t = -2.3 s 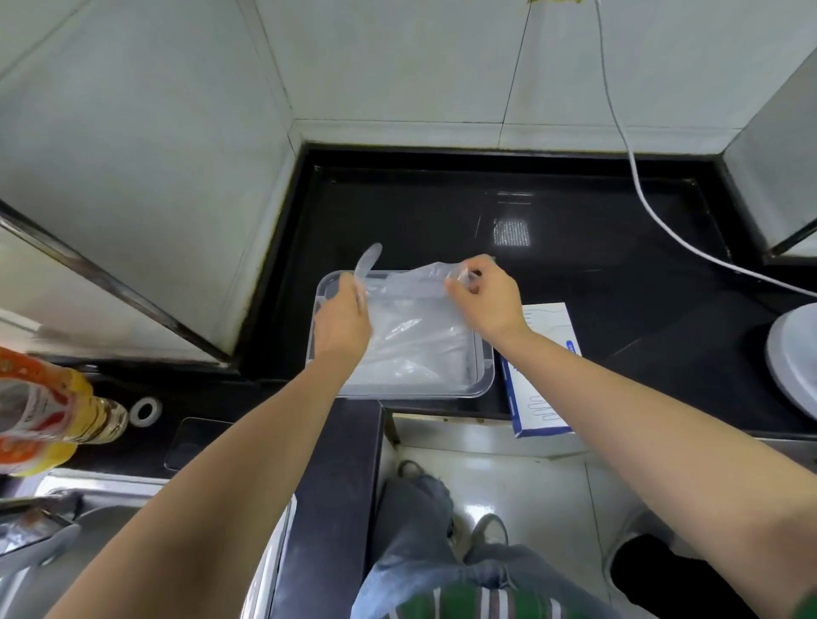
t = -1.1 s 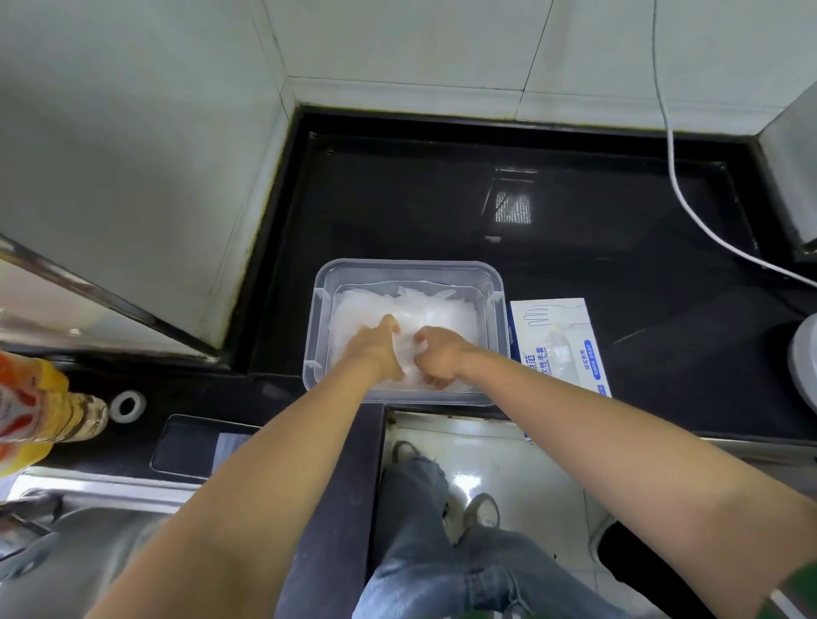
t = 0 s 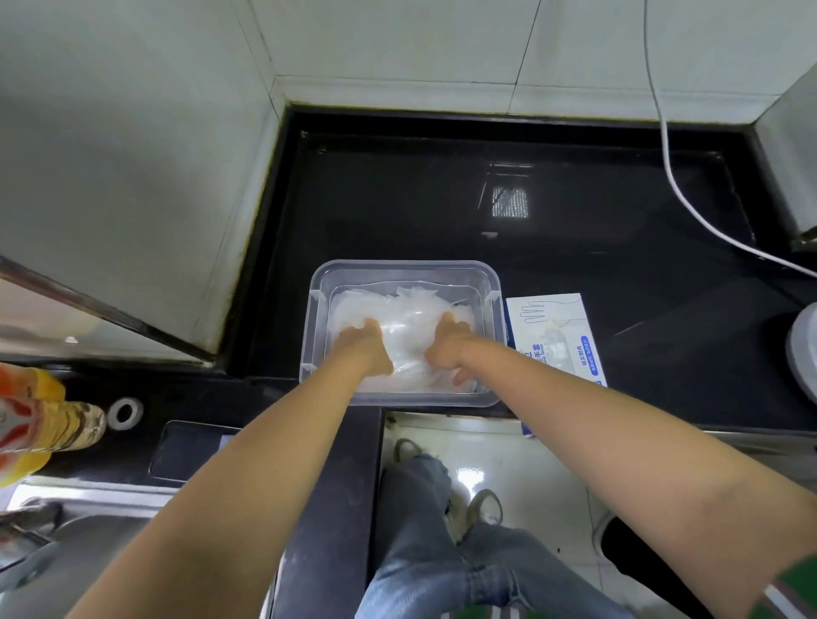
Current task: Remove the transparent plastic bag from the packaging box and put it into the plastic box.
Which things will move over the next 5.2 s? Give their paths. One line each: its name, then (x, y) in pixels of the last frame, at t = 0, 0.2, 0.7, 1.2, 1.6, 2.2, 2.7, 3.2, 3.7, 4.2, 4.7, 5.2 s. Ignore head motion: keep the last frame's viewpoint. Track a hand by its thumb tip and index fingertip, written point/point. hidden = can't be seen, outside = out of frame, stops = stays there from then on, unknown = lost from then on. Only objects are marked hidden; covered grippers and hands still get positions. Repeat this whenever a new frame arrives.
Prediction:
transparent plastic glove: hidden hidden hidden (562, 346) (578, 289) (513, 269) (405, 292) (405, 318) (418, 320) (422, 328) (407, 339) (403, 349)
left hand: (386, 368)/(372, 329) (383, 306)/(384, 314) (573, 353)/(564, 338) (551, 403)/(534, 355) (553, 398)/(525, 346) (494, 264)/(496, 273) (376, 258)/(392, 265) (354, 281)/(364, 290) (359, 292)/(359, 289) (373, 292)/(371, 290) (376, 304)/(374, 306) (419, 314)/(419, 301)
right hand: (434, 354)/(443, 322) (440, 283)/(430, 290) (569, 360)/(560, 356) (576, 330)/(576, 330) (599, 262)/(602, 280) (517, 293)/(527, 264) (422, 290)/(411, 272) (433, 287)/(432, 295) (460, 234)/(460, 239) (469, 270)/(460, 266) (421, 332)/(422, 317) (417, 352)/(425, 317)

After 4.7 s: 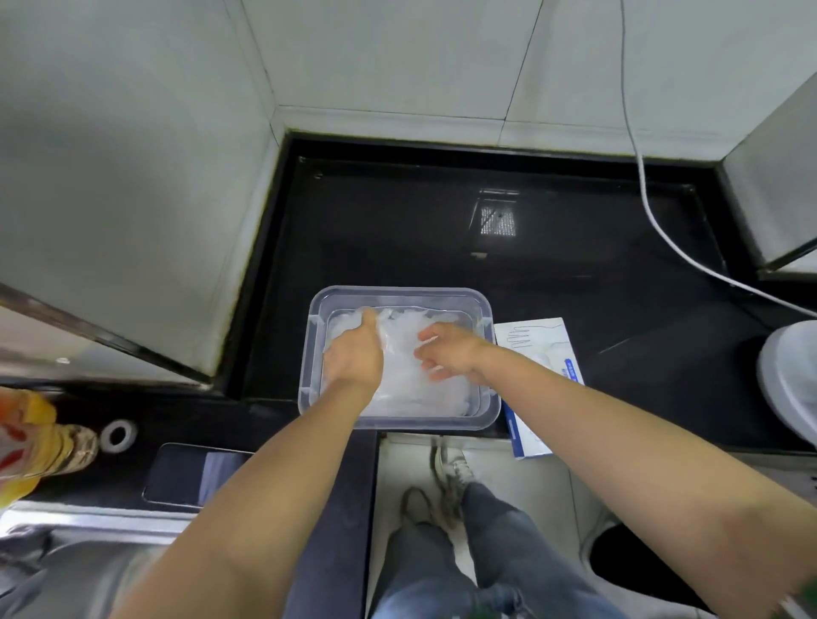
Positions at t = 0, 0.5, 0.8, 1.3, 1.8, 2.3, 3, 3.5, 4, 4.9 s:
transparent plastic glove: hidden hidden hidden hidden hidden (555, 368) (566, 304) (467, 319) (436, 329) (407, 342)
left hand: (373, 328)/(370, 329) (415, 339)/(415, 326) (387, 400)/(374, 348) (424, 329)/(420, 335) (559, 387)/(552, 365) (549, 418)/(531, 366) (560, 388)/(550, 361) (453, 305)/(458, 312) (428, 335)/(419, 339) (380, 320)/(375, 328)
right hand: (416, 355)/(417, 340) (412, 374)/(419, 339) (425, 386)/(442, 333) (478, 286)/(468, 293) (558, 380)/(550, 370) (567, 350)/(560, 355) (581, 295)/(582, 308) (474, 340)/(482, 342) (441, 334)/(445, 322) (448, 314)/(450, 322)

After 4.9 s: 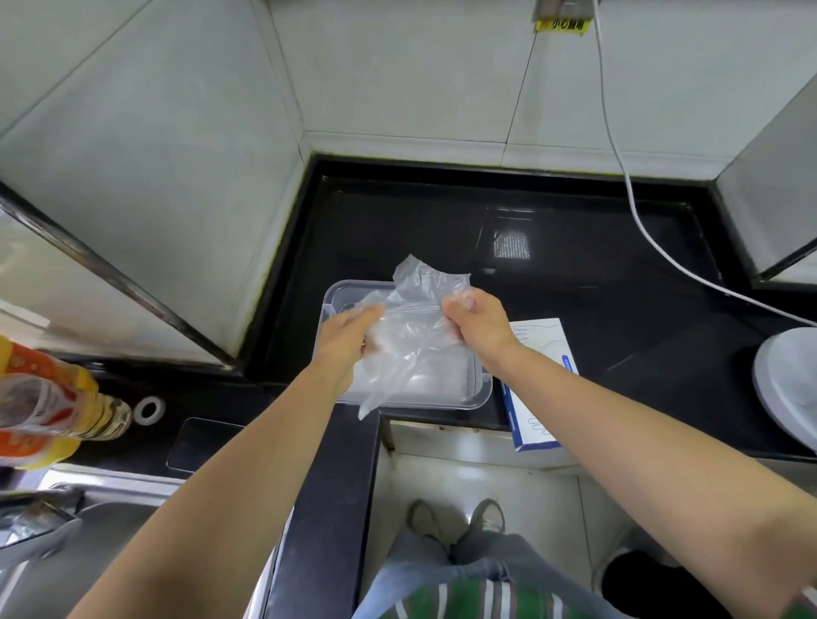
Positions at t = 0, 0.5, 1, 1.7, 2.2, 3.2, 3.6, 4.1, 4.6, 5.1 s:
transparent plastic glove: (408, 329) (408, 334) (405, 349) (406, 355) (406, 354) hidden hidden hidden hidden hidden
transparent plastic glove: hidden hidden hidden hidden hidden hidden (542, 368) (541, 378) (567, 335) (534, 316)
left hand: (385, 308)/(380, 317) (378, 317)/(369, 319) (389, 343)/(373, 316) (376, 382)/(371, 337) (386, 372)/(376, 358) (542, 408)/(525, 363) (548, 416)/(525, 363) (544, 417)/(525, 364) (546, 413)/(525, 362) (540, 289)/(534, 299)
right hand: (446, 304)/(447, 311) (464, 285)/(464, 270) (422, 366)/(425, 337) (432, 379)/(433, 331) (432, 374)/(436, 329) (546, 375)/(544, 369) (549, 342)/(542, 351) (543, 362)/(537, 373) (577, 308)/(577, 317) (545, 328)/(553, 323)

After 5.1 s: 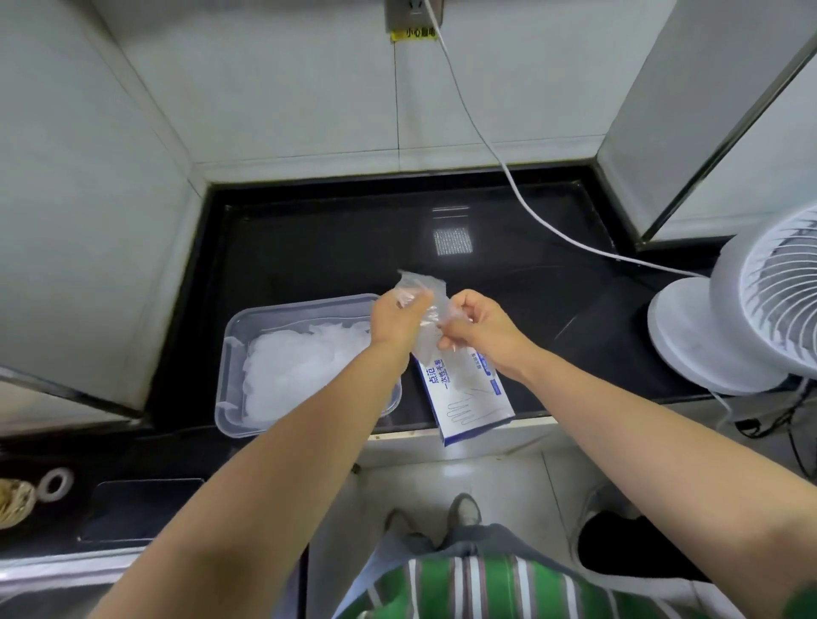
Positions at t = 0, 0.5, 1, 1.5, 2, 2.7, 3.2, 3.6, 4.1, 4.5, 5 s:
transparent plastic glove: (428, 313) (373, 329) (314, 340) (309, 342) (316, 348) (323, 366) (323, 372) (328, 375) hidden hidden hidden
left hand: (428, 287)/(425, 297) (352, 309)/(366, 323) (281, 305)/(284, 314) (294, 328)/(300, 337) (279, 336)/(284, 353) (301, 351)/(288, 332) (296, 395)/(286, 352) (321, 396)/(314, 349) (305, 343)/(302, 346) (434, 331)/(430, 319) (462, 401)/(441, 364)
right hand: (439, 323)/(445, 317) (385, 296)/(378, 310) (337, 311)/(337, 292) (353, 318)/(336, 301) (349, 319)/(345, 284) (354, 384)/(334, 356) (366, 408)/(335, 348) (366, 406)/(336, 346) (337, 318)/(331, 320) (458, 357)/(452, 363) (458, 363)/(460, 369)

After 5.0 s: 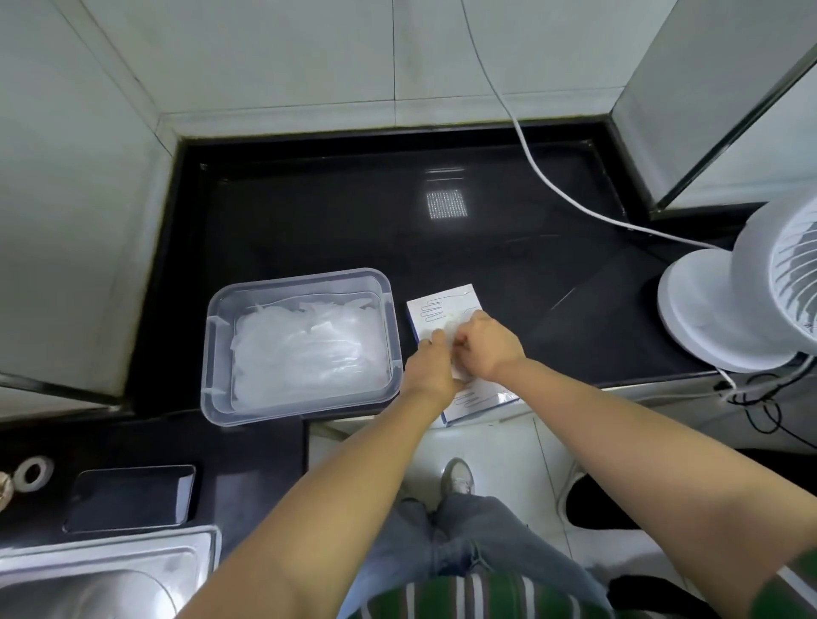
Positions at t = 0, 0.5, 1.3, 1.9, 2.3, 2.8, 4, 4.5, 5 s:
transparent plastic glove: hidden (461, 333) (442, 285) (342, 293) (302, 309) (306, 317) (323, 343) (334, 362) (321, 351)
left hand: (466, 382)/(443, 343) (462, 385)/(443, 339) (433, 278)/(431, 296) (305, 272)/(318, 285) (271, 301)/(282, 300) (275, 310)/(281, 313) (327, 329)/(309, 315) (310, 307)/(311, 292) (312, 391)/(303, 322)
right hand: (462, 342)/(463, 348) (458, 313)/(461, 316) (450, 282)/(466, 256) (383, 271)/(382, 276) (341, 285)/(334, 288) (348, 299)/(346, 298) (365, 375)/(333, 324) (362, 388)/(351, 345) (368, 391)/(330, 321)

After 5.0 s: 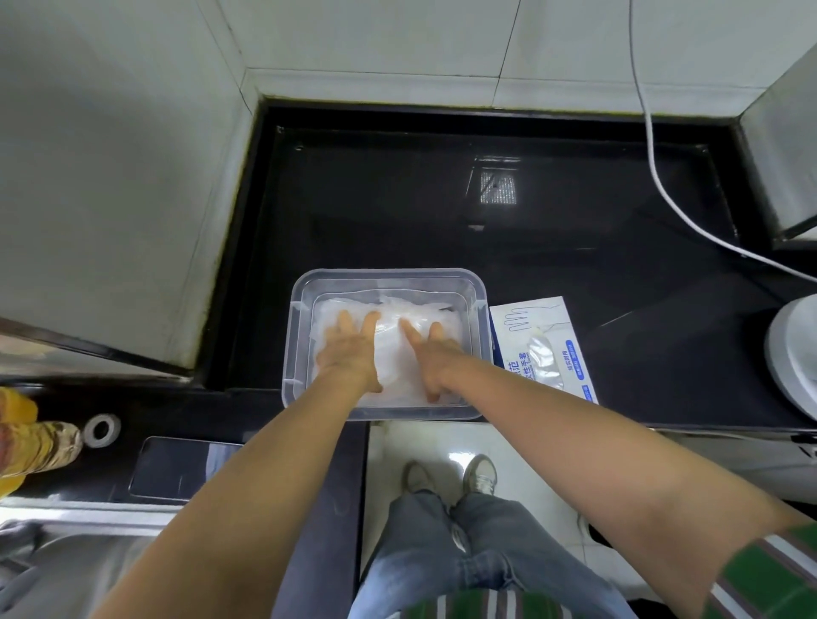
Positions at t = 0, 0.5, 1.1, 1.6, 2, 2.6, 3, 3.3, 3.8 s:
transparent plastic glove: hidden hidden hidden hidden (560, 316) (536, 305) (477, 362) (459, 382) (410, 307)
left hand: (378, 388)/(374, 313) (373, 368)/(372, 319) (528, 322)/(531, 323) (535, 405)/(522, 355) (542, 391)/(521, 350) (513, 289)/(511, 288) (462, 352)/(488, 344) (448, 369)/(455, 352) (369, 304)/(367, 293)
right hand: (437, 397)/(403, 316) (431, 387)/(401, 319) (550, 352)/(537, 351) (548, 360)/(541, 369) (612, 276)/(603, 277) (540, 312)/(528, 310) (597, 230)/(550, 244) (461, 350)/(452, 322) (467, 290)/(468, 303)

